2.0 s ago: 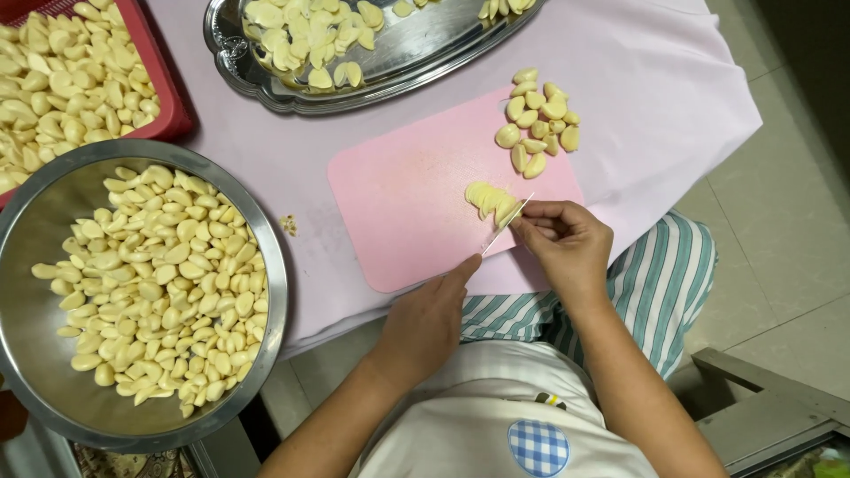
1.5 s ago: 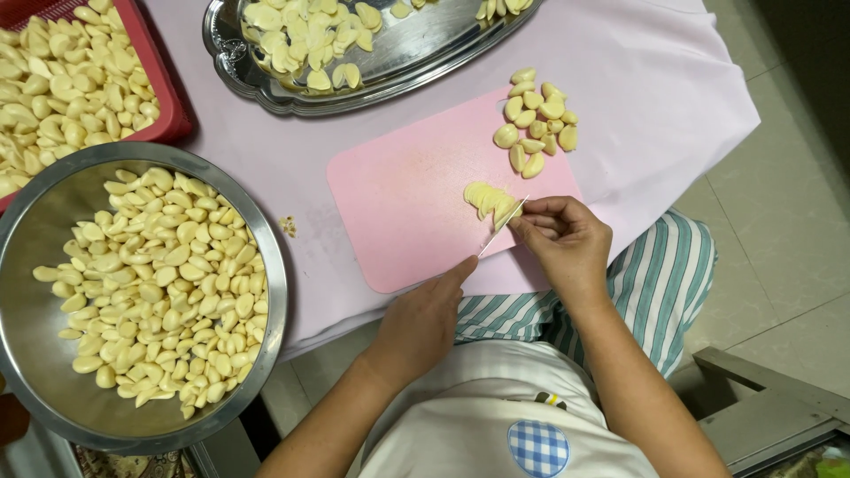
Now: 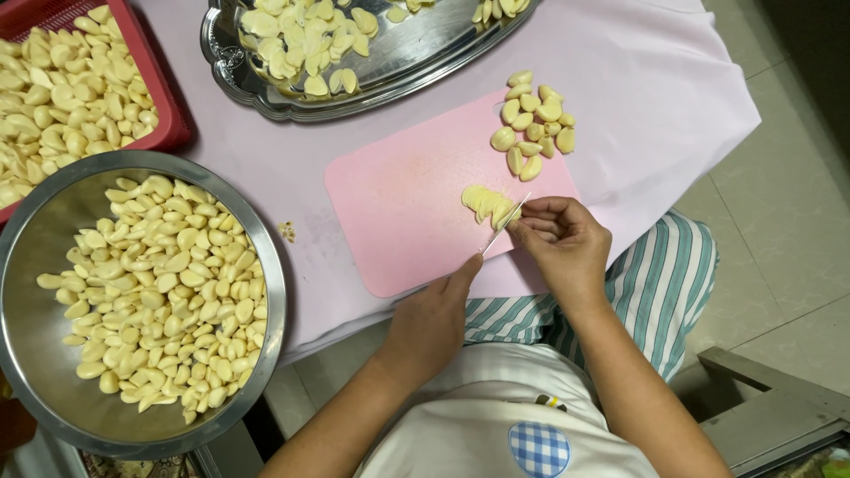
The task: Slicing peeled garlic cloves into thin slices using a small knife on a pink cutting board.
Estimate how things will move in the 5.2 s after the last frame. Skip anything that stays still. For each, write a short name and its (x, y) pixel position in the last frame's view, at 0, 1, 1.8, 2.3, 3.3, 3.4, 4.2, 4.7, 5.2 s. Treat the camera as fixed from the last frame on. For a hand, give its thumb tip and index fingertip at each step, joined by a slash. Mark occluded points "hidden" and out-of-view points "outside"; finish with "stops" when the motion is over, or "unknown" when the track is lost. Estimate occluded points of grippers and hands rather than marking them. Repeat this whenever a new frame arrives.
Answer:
small knife: (501, 230) (494, 232) (489, 231) (487, 238) (487, 239) (488, 236) (481, 244) (484, 233) (498, 232)
garlic clove end piece: (513, 216) (508, 217) (507, 216) (529, 210) outside outside outside outside hidden
peeled garlic clove: (502, 138) (502, 138) (502, 138) (502, 138) (502, 138) (502, 138) (523, 131) (537, 213) (518, 221)
right hand: (512, 225)/(530, 208) (510, 224)/(520, 212) (509, 225)/(520, 213) (530, 220)/(544, 197) outside (543, 26)/(540, 15) (535, 135)/(525, 103) (540, 225)/(548, 187) (511, 228)/(523, 210)

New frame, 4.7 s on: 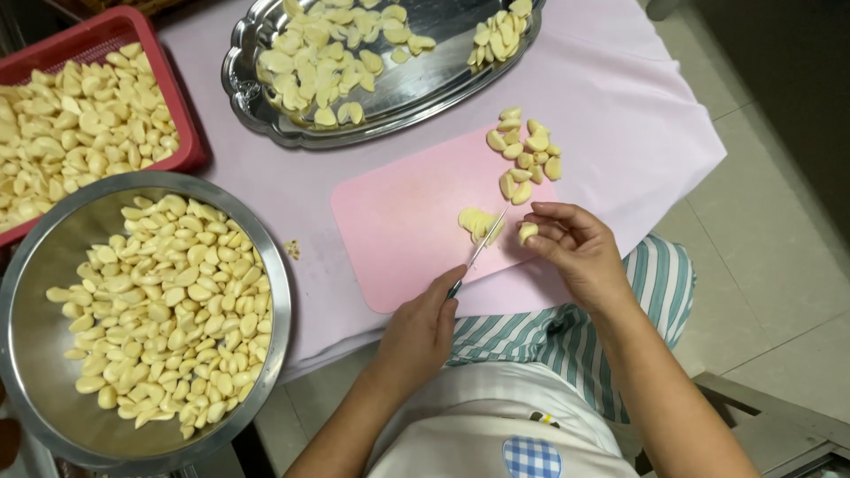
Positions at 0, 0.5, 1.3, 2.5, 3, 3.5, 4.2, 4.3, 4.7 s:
small knife: (478, 250) (491, 249) (493, 252) (494, 246) stops
peeled garlic clove: (527, 232) (510, 239) stops
right hand: (530, 243)/(537, 209) (503, 245)/(514, 228) (505, 243)/(512, 237) stops

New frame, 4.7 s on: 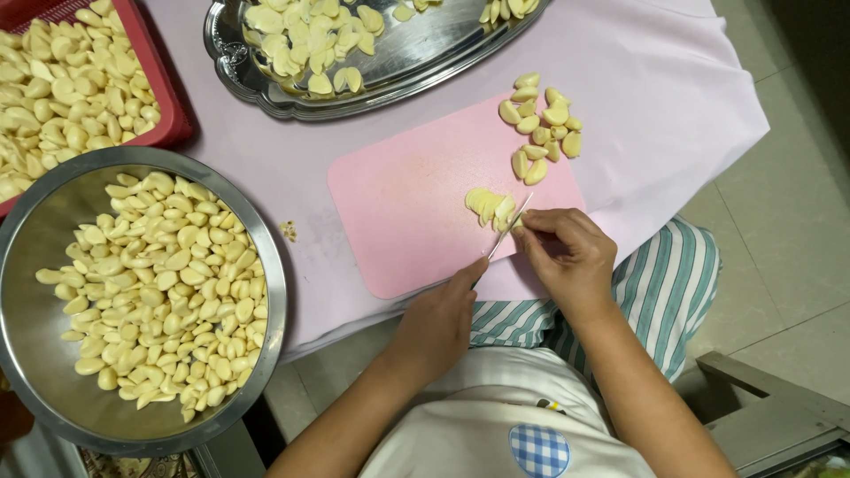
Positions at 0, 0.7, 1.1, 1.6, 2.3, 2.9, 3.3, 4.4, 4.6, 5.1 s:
left hand: (468, 297)/(482, 263) (465, 300)/(481, 265) (466, 297)/(480, 263) (463, 300)/(477, 265) (440, 312)/(461, 269) (453, 301)/(466, 265) (458, 304)/(472, 267) (464, 296)/(478, 262) (467, 295)/(480, 261) (473, 284)/(486, 253)

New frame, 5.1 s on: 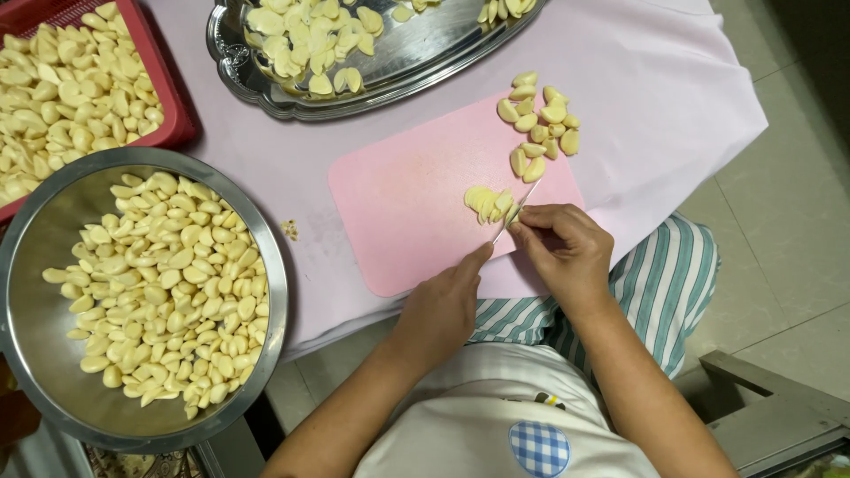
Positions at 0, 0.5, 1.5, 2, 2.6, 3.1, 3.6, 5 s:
small knife: (511, 218) (506, 225) (505, 228) (508, 221) (497, 232) (505, 232) (507, 228) (495, 237)
left hand: (473, 281)/(485, 250) (463, 292)/(476, 258) (462, 294)/(476, 261) (468, 287)/(481, 255) (461, 284)/(475, 254) (462, 298)/(476, 264) (468, 293)/(481, 260) (457, 289)/(473, 256)
right hand: (513, 223)/(519, 220) (513, 225)/(520, 221) (513, 224)/(519, 222) (514, 223)/(519, 221) (514, 225)/(520, 221) (515, 225)/(521, 223) (514, 226)/(520, 222) (533, 227)/(530, 214)

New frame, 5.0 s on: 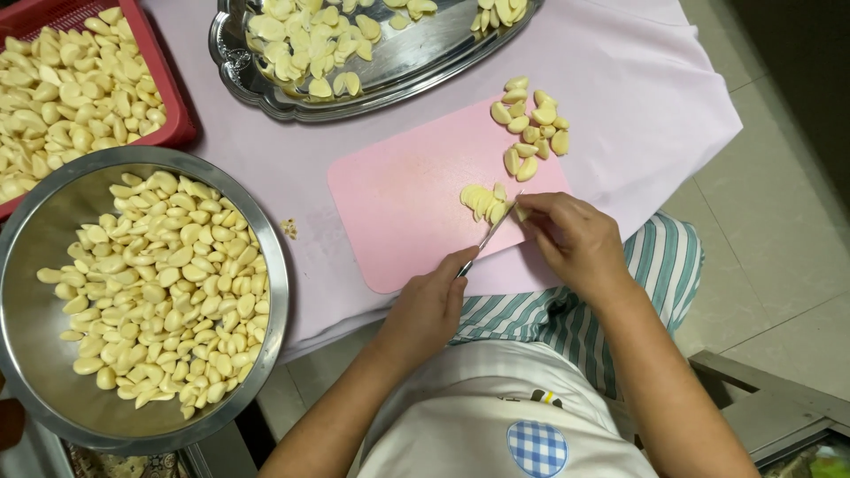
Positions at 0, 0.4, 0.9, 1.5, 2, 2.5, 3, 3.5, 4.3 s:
small knife: (493, 231) (489, 235) (495, 230) (508, 233) (509, 231) (512, 224) (505, 228) (510, 220) (508, 232)
peeled garlic clove: (521, 214) (508, 230) (511, 217) stops
left hand: (457, 282)/(471, 251) (454, 289)/(469, 258) (460, 288)/(473, 255) (465, 301)/(479, 264) (465, 300)/(482, 262) (467, 295)/(486, 255) (462, 305)/(481, 260) (471, 283)/(484, 248) (458, 303)/(478, 263)
right hand: (529, 222)/(526, 208) (512, 232)/(512, 222) (513, 227)/(520, 218) stops

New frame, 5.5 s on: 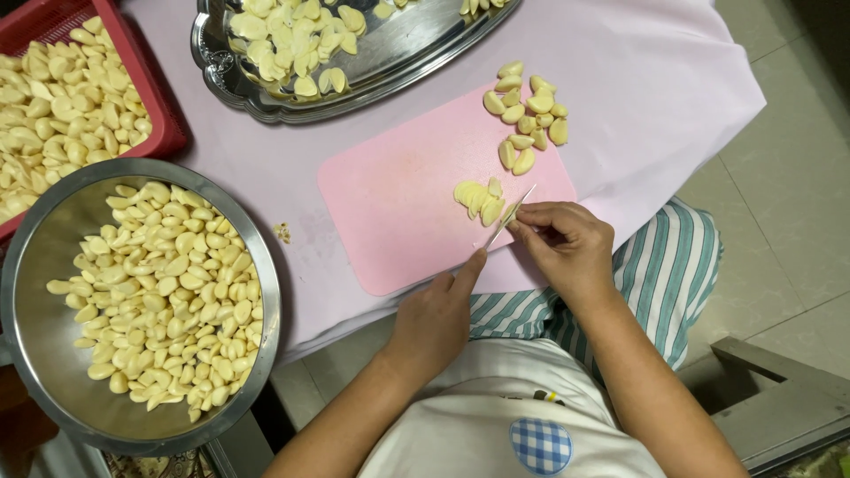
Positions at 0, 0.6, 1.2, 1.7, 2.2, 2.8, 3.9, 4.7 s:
left hand: (458, 298)/(476, 255) (464, 282)/(476, 249) (463, 289)/(476, 253) (459, 294)/(472, 259) (464, 287)/(477, 252) (463, 286)/(474, 251) (457, 304)/(472, 261) (470, 281)/(482, 243)

